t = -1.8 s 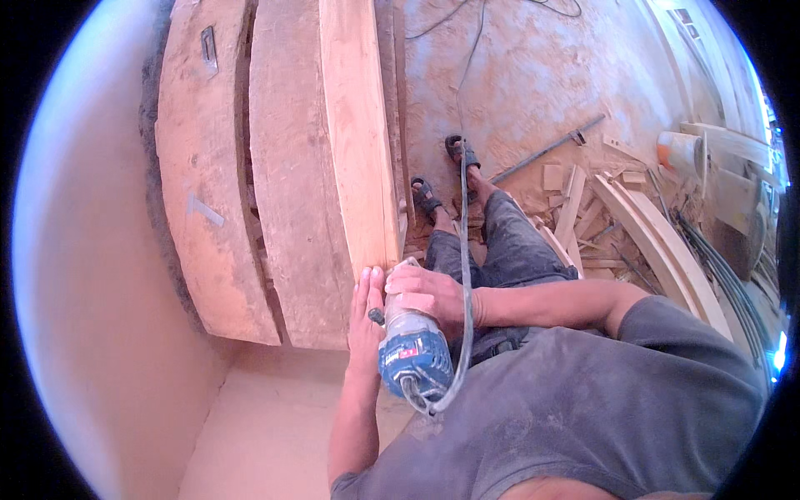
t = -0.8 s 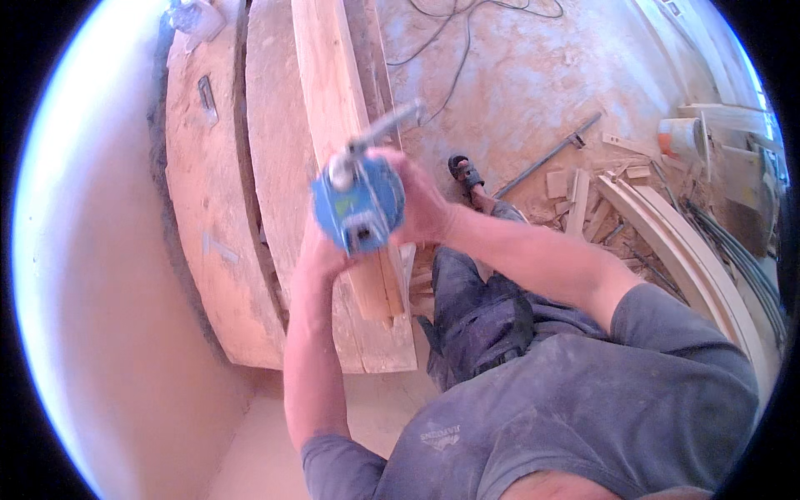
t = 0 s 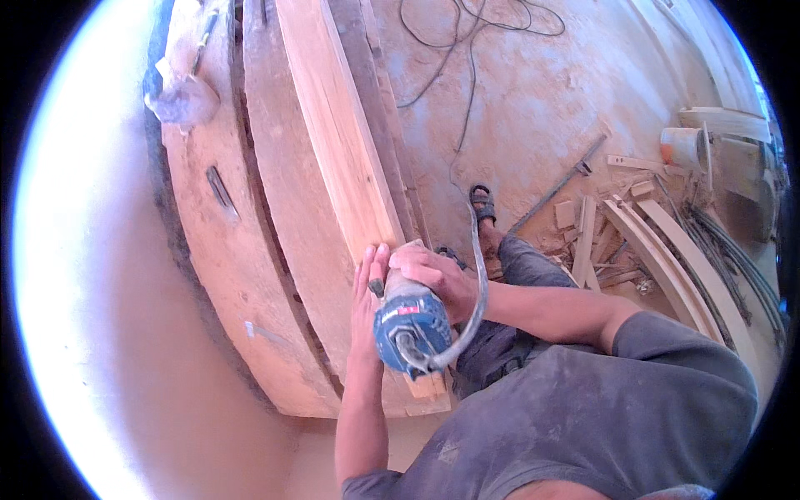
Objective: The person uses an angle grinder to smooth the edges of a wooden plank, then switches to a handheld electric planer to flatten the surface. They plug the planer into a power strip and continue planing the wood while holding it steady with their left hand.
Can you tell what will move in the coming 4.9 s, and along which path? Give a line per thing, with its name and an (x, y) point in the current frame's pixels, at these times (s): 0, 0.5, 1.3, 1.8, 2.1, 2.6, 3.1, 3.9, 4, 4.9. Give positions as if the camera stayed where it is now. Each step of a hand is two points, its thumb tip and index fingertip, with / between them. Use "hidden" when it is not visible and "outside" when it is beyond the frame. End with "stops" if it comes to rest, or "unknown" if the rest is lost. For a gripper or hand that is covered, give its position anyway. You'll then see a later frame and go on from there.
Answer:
blue corded trim router: (410, 320) (336, 158) (311, 14) outside outside outside outside hidden hidden hidden
long pale wooden plank: (335, 125) (335, 125) (335, 125) (303, 19) (312, 51) (308, 27) outside outside outside outside
left hand: (407, 289)/(381, 251) (373, 175)/(353, 123) (322, 49)/(318, 16) (324, 19)/(268, 30) (325, 24)/(270, 38) outside/(266, 8) outside outside outside outside
right hand: (405, 320)/(402, 275) (342, 179)/(334, 109) (302, 30)/outside outside outside outside outside unknown

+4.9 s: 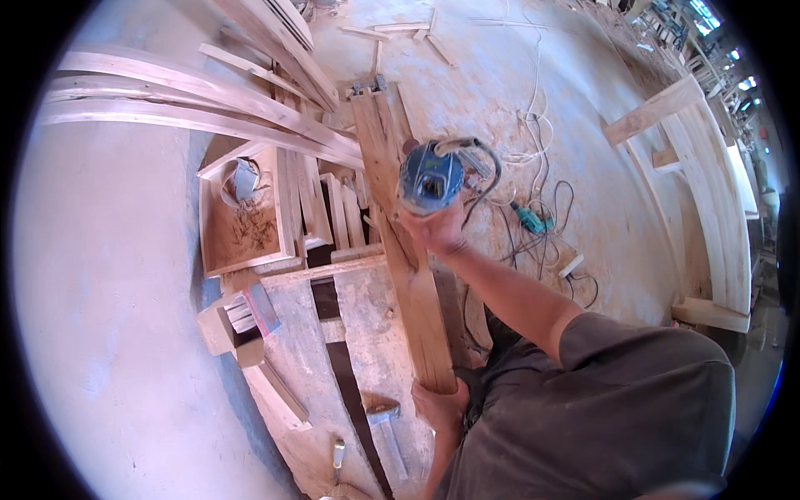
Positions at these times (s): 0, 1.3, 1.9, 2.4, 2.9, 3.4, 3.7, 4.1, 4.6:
blue corded trim router: (430, 181) (550, 157) (552, 166) (539, 153) (543, 189) (567, 250) (599, 305) (595, 417) (566, 462)
long pale wooden plank: (428, 337) (413, 291) (410, 308) (398, 315) (429, 385) (423, 435) (420, 424) stops
left hand: (457, 381)/(415, 380) (426, 238)/(376, 237) (405, 244)/(368, 239) (433, 334)/(374, 333) (450, 478)/(422, 488) (452, 480)/(432, 491) (464, 496)/outside outside outside
right hand: (403, 209)/(414, 181) (529, 176)/(538, 170) (538, 191)/(543, 178) (527, 186)/(530, 170) (532, 215)/(529, 198) (551, 273)/(545, 257) (577, 321)/(573, 311) (574, 429)/(578, 418) (546, 470)/(551, 459)

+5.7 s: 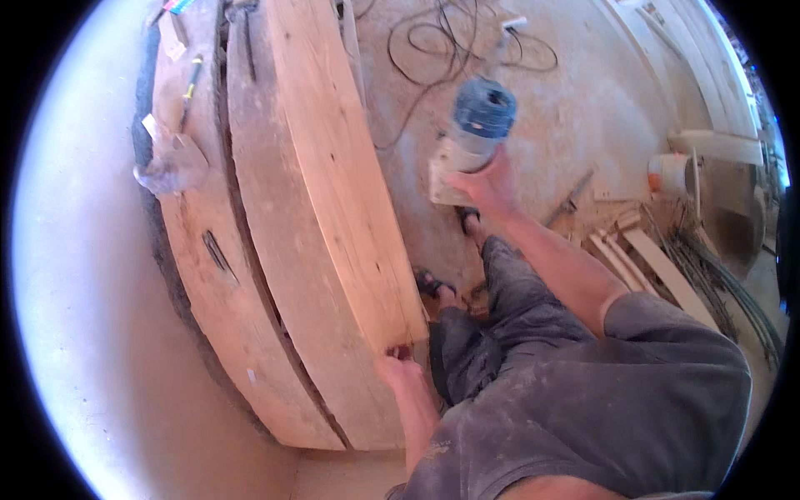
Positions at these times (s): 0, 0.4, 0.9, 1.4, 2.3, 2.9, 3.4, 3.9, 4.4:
blue corded trim router: (475, 131) (411, 221) (438, 350) (406, 285) (441, 369) (407, 281) (384, 180) (354, 71) outside
long pale wooden plank: (335, 156) (346, 190) (384, 233) stops
left hand: (377, 344)/(379, 336) (395, 269)/(371, 227) (418, 327)/(408, 299) (409, 291)/(396, 257) (425, 340)/(406, 317) (400, 262)/(383, 235) (379, 186)/(361, 156) (350, 97)/(335, 61) (322, 10)/outside
right hand: (451, 174)/(469, 138) (399, 245)/(417, 206) (429, 346)/(441, 322) (403, 293)/(417, 257) (433, 359)/(439, 336) (401, 282)/(411, 238) (378, 193)/(376, 137) (343, 89)/(339, 53) outside

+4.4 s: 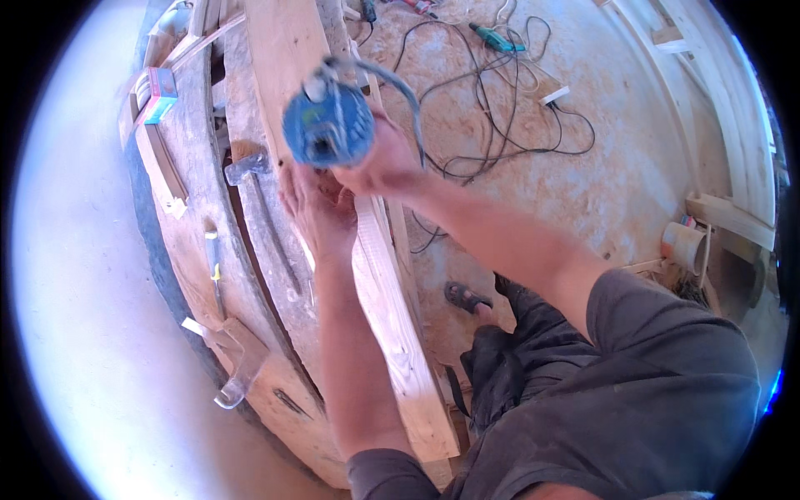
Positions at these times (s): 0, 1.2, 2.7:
blue corded trim router: (330, 127) (462, 296) (332, 180)
long pale wooden plank: (350, 225) (352, 286) (303, 104)
left hand: (355, 187)/(307, 159) (422, 380)/(369, 379) (351, 188)/(331, 151)
right hand: (334, 157)/(328, 117) (433, 324)/(444, 292) (334, 199)/(321, 139)

